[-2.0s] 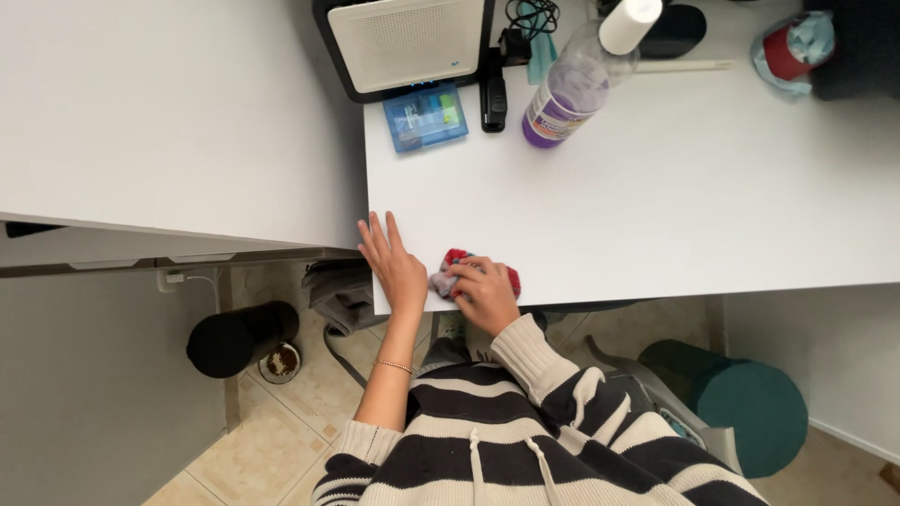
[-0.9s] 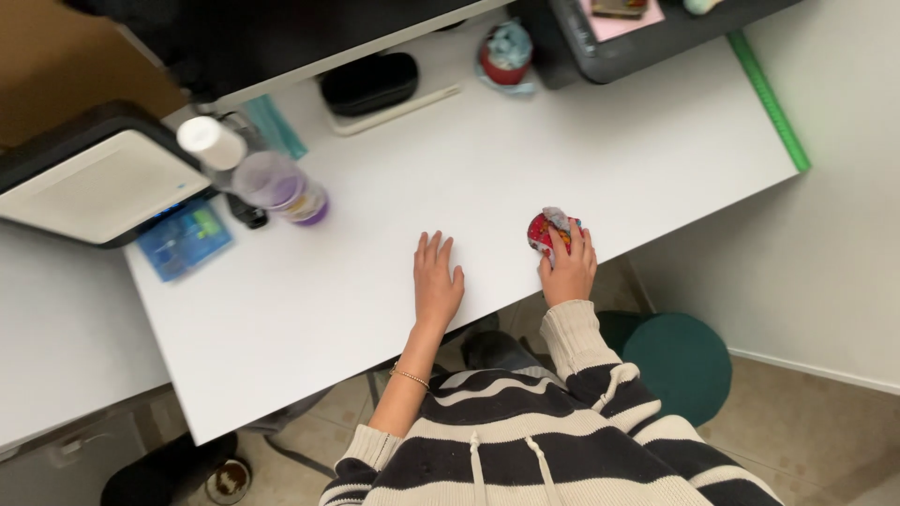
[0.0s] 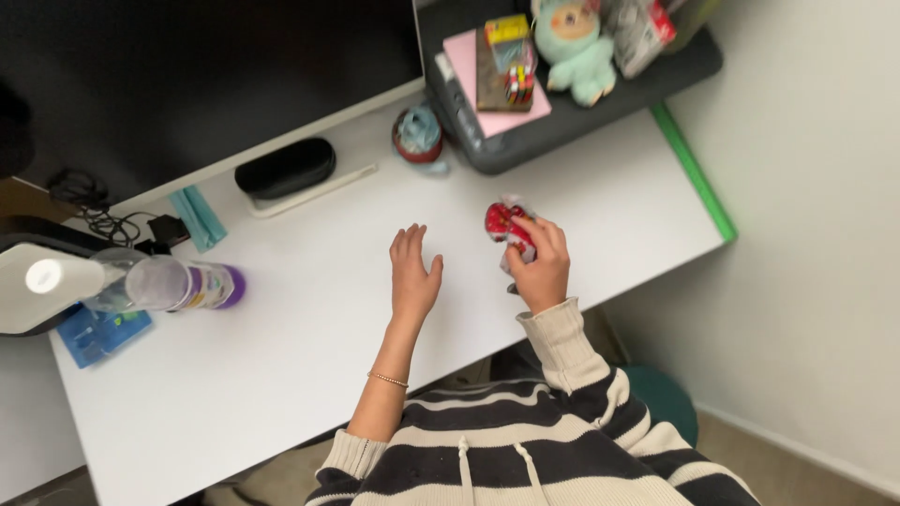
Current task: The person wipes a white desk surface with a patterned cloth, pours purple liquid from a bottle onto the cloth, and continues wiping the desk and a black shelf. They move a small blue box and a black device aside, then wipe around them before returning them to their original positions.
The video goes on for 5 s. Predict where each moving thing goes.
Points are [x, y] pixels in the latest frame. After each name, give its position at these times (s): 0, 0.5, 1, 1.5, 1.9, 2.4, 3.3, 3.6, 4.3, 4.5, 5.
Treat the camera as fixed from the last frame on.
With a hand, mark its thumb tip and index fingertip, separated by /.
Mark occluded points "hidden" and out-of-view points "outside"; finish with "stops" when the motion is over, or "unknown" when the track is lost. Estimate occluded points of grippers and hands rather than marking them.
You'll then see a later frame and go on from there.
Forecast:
red patterned cloth: [509, 228] [555, 152] [563, 151] [537, 144] [685, 86] [681, 79] [718, 51] [715, 46] [712, 33] [747, 45] [765, 26]
red and white pen box: [643, 32] [643, 32] [643, 32] [643, 32] [643, 32] [643, 32] [639, 21] [649, 12] outside stops
left hand: [438, 259]/[424, 231] [517, 192]/[477, 143] [525, 183]/[496, 121] [524, 173]/[501, 114] [546, 148]/[557, 104] [688, 57]/[674, 33] [720, 55]/[729, 9] [728, 34]/[716, 11] [727, 22]/outside [729, 16]/outside [734, 16]/outside
right hand: [512, 248]/[515, 219] [557, 183]/[557, 153] [566, 168]/[568, 152] [537, 165]/[536, 150] [681, 105]/[685, 88] [688, 98]/[684, 86] [732, 65]/[724, 51] [722, 64]/[718, 46] [716, 59]/[709, 41] [746, 76]/[748, 48] [760, 60]/[767, 29]

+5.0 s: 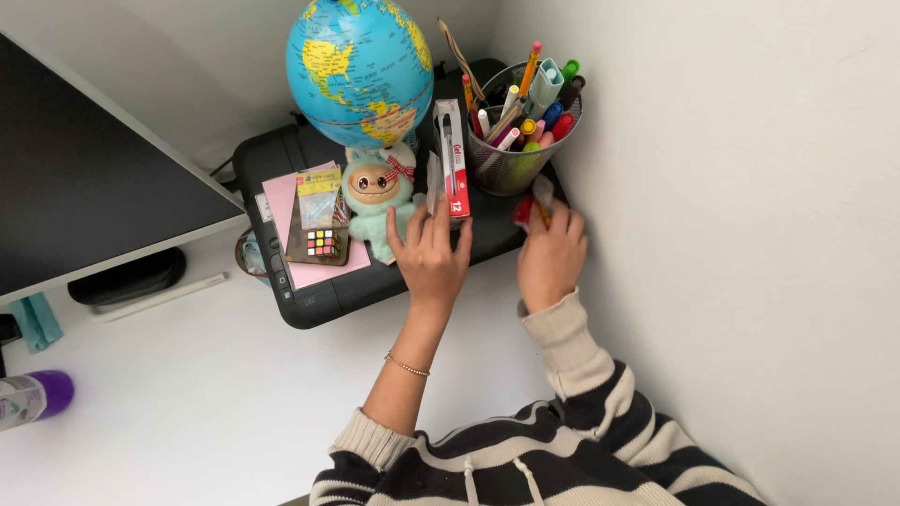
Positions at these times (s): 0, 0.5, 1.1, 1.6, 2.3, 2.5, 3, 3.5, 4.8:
red patterned cloth: [534, 207] [478, 291] [440, 297] [461, 287] [383, 261] [369, 224] [384, 256] [420, 239] [411, 303]
mint green plush toy: [378, 198] [378, 198] [397, 207] [408, 211] [289, 246] [298, 238] [297, 230] [302, 232] [376, 218]
red and white pen box: [450, 160] [459, 161] [465, 175] stops
left hand: [467, 216]/[443, 196] [479, 219]/[450, 198] [417, 266]/[385, 231] [392, 270]/[374, 230] [298, 306]/[219, 259] [301, 297]/[229, 246] [298, 283]/[233, 236] [305, 282]/[250, 235] [377, 248]/[346, 219]
right hand: [534, 237]/[534, 211] [471, 297]/[472, 296] [447, 303]/[437, 297] [469, 295]/[463, 293] [397, 282]/[380, 265] [380, 245]/[365, 225] [398, 280]/[388, 263] [435, 265]/[423, 244] [418, 300]/[411, 306]

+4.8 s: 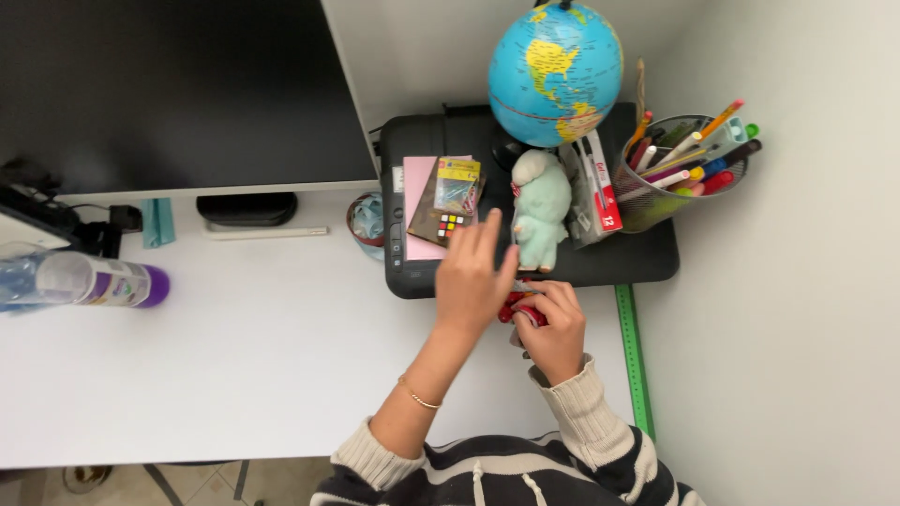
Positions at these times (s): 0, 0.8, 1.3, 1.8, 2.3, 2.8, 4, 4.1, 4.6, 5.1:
red patterned cloth: [519, 306] [493, 304] [489, 300] [473, 297] [459, 301] [454, 295] [413, 137] [410, 143] [426, 240] [443, 145]
stack of pink paper, notebook, paper clips and mini cube: [443, 204] [432, 206] [421, 236] [398, 253] [384, 255] [377, 253] [351, 228] [352, 229] [357, 228] [369, 228]
left hand: [516, 246]/[497, 209] [460, 265]/[422, 221] [414, 237]/[383, 231] [400, 273]/[393, 269] [412, 261]/[398, 264] [382, 266]/[370, 256] [339, 245]/[337, 234] [339, 245]/[337, 235] [340, 241]/[337, 233] [350, 237]/[347, 229]
right hand: [525, 306]/[520, 309] [502, 310]/[494, 311] [497, 308]/[487, 303] [474, 301]/[459, 275] [462, 304]/[443, 279] [461, 299]/[438, 270] [415, 161]/[408, 140] [413, 172]/[401, 153] [418, 278]/[413, 280] [447, 172]/[445, 145]

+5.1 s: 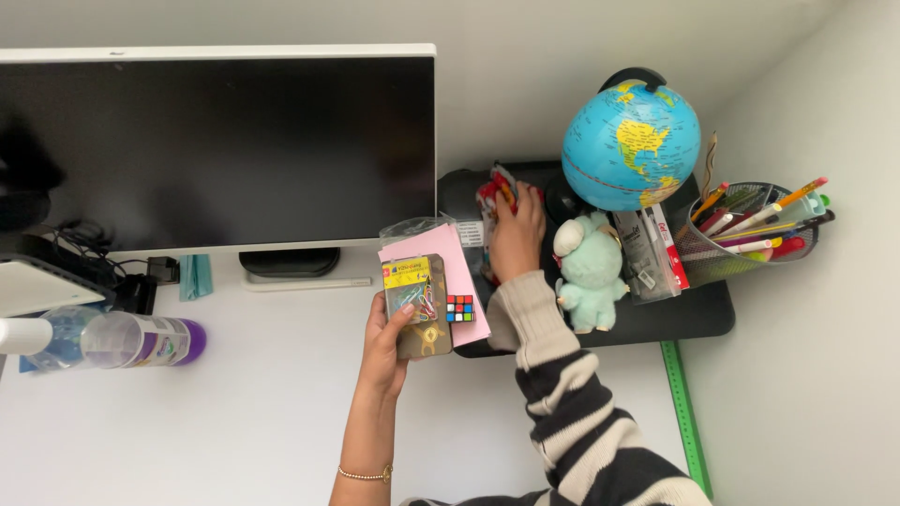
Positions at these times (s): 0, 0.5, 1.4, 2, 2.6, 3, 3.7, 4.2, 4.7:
red patterned cloth: [498, 193] [509, 241] [543, 368] [559, 409] [640, 379] [481, 382] [518, 379] [363, 431] [554, 396]
stack of pink paper, notebook, paper clips and mini cube: [427, 292] [436, 296] [474, 270] [480, 272] [479, 280] stops
left hand: [410, 306]/[404, 292] [418, 312]/[413, 297] [490, 292]/[440, 275] [488, 317]/[430, 286] [435, 378]/[423, 341] [434, 400]/[427, 351] [400, 415]/[395, 382] [360, 426]/[348, 409] [452, 414]/[431, 387]
right hand: [502, 221]/[500, 192] [501, 277]/[500, 256] [560, 370]/[550, 366] [580, 395]/[570, 400] [626, 364]/[649, 361] [465, 392]/[467, 383] [479, 393]/[514, 361] [357, 471]/[346, 455] [540, 394]/[533, 381]

